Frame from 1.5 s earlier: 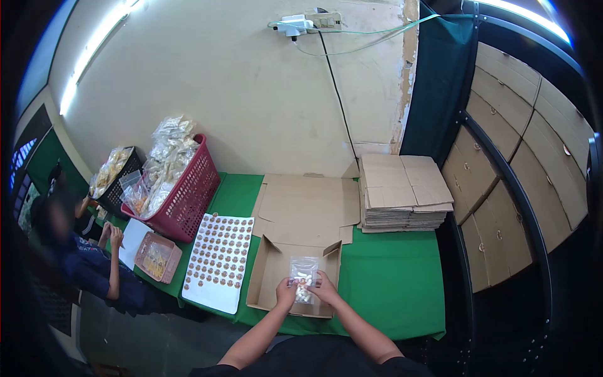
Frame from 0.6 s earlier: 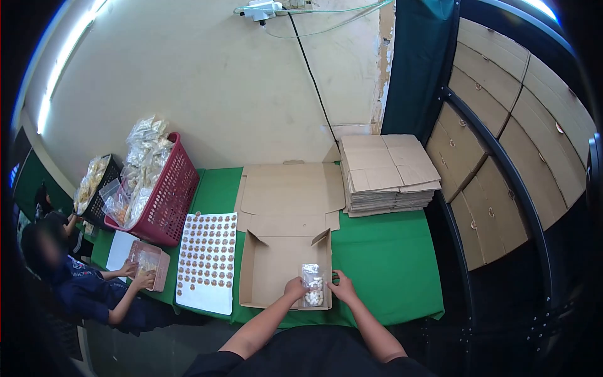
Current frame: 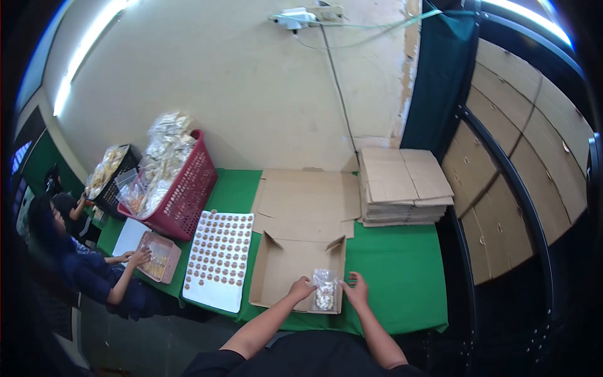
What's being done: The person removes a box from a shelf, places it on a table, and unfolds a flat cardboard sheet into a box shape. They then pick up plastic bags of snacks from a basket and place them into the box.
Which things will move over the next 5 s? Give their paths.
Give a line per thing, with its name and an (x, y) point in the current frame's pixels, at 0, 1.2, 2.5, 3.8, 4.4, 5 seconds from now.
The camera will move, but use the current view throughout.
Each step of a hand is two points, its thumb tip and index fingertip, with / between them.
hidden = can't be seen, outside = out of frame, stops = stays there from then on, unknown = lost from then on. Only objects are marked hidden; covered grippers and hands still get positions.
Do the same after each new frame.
clear bag of white snacks: hidden hidden (136, 174) (182, 211) (255, 283) (295, 288)
left hand: (319, 287)/(307, 281) (197, 237)/(203, 232) (137, 185)/(132, 172) (181, 218)/(186, 213) (255, 279)/(260, 280) (296, 282)/(297, 279)
right hand: (338, 284)/(348, 276) (243, 251)/(249, 247) (141, 178)/(140, 165) (181, 227)/(192, 218) (254, 291)/(268, 285) (304, 274)/(307, 272)

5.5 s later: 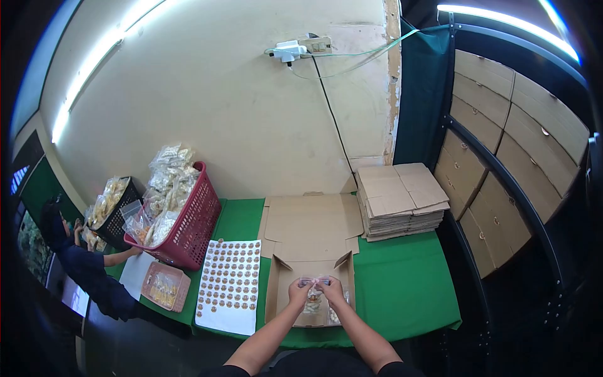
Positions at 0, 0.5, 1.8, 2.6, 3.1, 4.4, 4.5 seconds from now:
clear bag of white snacks: (314, 296) (321, 297) (322, 298) (317, 289) (314, 296) (326, 303) (326, 304)
left hand: (313, 282)/(312, 282) (311, 279)/(315, 281) (314, 279)/(317, 283) (312, 289)/(312, 288) (311, 295)/(309, 294) (317, 307)/(312, 302) (318, 308)/(312, 302)
right hand: (317, 281)/(317, 281) (329, 278)/(329, 279) (329, 278)/(326, 281) (316, 288)/(322, 280) (311, 294)/(319, 287) (338, 302)/(337, 291) (337, 306)/(336, 296)

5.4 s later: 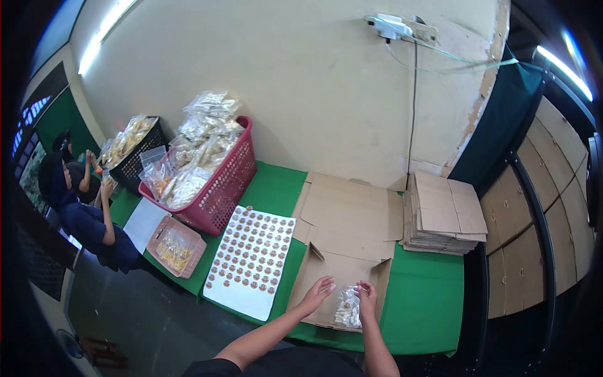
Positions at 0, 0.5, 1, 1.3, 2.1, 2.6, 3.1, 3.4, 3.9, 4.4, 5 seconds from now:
clear bag of white snacks: hidden hidden hidden hidden (176, 147) (175, 145) (281, 261) (309, 287) (340, 299) (346, 309) (345, 304)
left hand: (333, 288)/(330, 278) (263, 254)/(266, 243) (190, 185)/(194, 177) (165, 160)/(166, 156) (167, 150)/(166, 147) (167, 145)/(172, 137) (277, 265)/(281, 250) (308, 296)/(314, 282) (339, 306)/(340, 295) (346, 290)/(346, 290) (344, 284)/(343, 283)
right hand: (359, 288)/(361, 282) (301, 261)/(303, 257) (207, 191)/(210, 186) (178, 162)/(181, 159) (182, 152)/(192, 143) (176, 164)/(190, 162) (275, 273)/(284, 268) (301, 302)/(314, 295) (342, 304)/(352, 296) (353, 293)/(354, 291) (358, 286)/(356, 285)

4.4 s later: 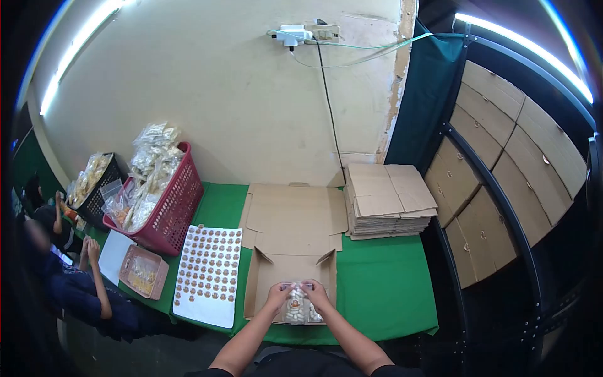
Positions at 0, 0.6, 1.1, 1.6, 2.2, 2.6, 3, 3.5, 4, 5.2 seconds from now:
clear bag of white snacks: (297, 303) (297, 299) (292, 284) (296, 294) (289, 292) (292, 284) (290, 291) (276, 299) (288, 302) (286, 302)
left hand: (292, 285)/(293, 284) (289, 279)/(289, 279) (283, 276)/(287, 279) (287, 279)/(287, 279) (278, 276)/(282, 278) (278, 276)/(277, 274) (282, 286)/(283, 285) (272, 292)/(268, 291) (285, 297)/(283, 297) (284, 308)/(273, 296)
right hand: (299, 286)/(300, 284) (304, 280)/(303, 279) (287, 284)/(294, 277) (292, 278)/(292, 278) (293, 282)/(297, 278) (294, 286)/(293, 281) (282, 290)/(294, 281) (301, 288)/(297, 276) (303, 288)/(299, 280) (310, 289)/(311, 281)

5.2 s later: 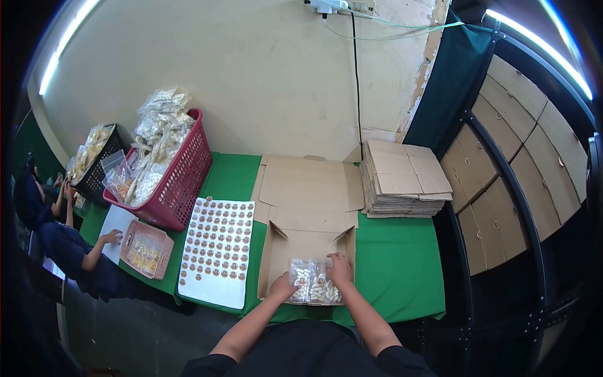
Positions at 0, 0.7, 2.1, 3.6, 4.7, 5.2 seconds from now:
clear bag of white snacks: hidden hidden hidden (130, 158) (241, 257) (276, 280)
left hand: (300, 287)/(288, 274) (308, 280)/(301, 271) (125, 198)/(127, 194) (132, 166)/(133, 165) (235, 262)/(239, 265) (272, 290)/(279, 285)
right hand: (327, 268)/(329, 259) (338, 277)/(338, 273) (147, 193)/(149, 190) (131, 163)/(138, 157) (239, 268)/(247, 261) (274, 291)/(288, 284)

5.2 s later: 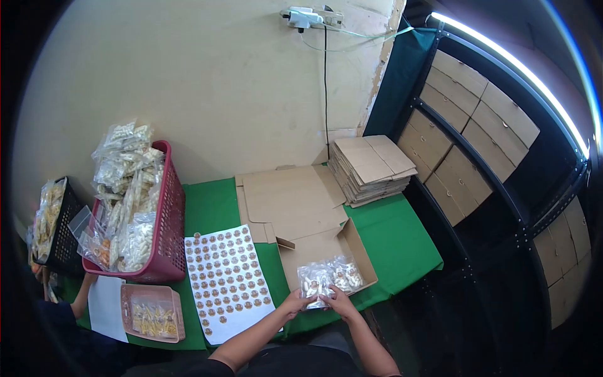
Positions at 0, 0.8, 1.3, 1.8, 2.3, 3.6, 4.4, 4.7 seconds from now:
clear bag of white snacks: (314, 287) (336, 275) (336, 272) (331, 276) (333, 276) (342, 271) (341, 255) (323, 264)
left hand: (316, 297)/(316, 291) (330, 263)/(328, 263) (327, 260)/(323, 262) (323, 263)/(319, 263) (320, 262)/(320, 261) (330, 258)/(328, 257) (334, 258)/(329, 257) (318, 266)/(312, 266)
right hand: (320, 296)/(325, 286) (335, 260)/(333, 259) (335, 257)/(333, 258) (332, 259)/(330, 260) (337, 257)/(331, 258) (344, 253)/(344, 254) (344, 257)/(341, 249) (340, 265)/(334, 253)

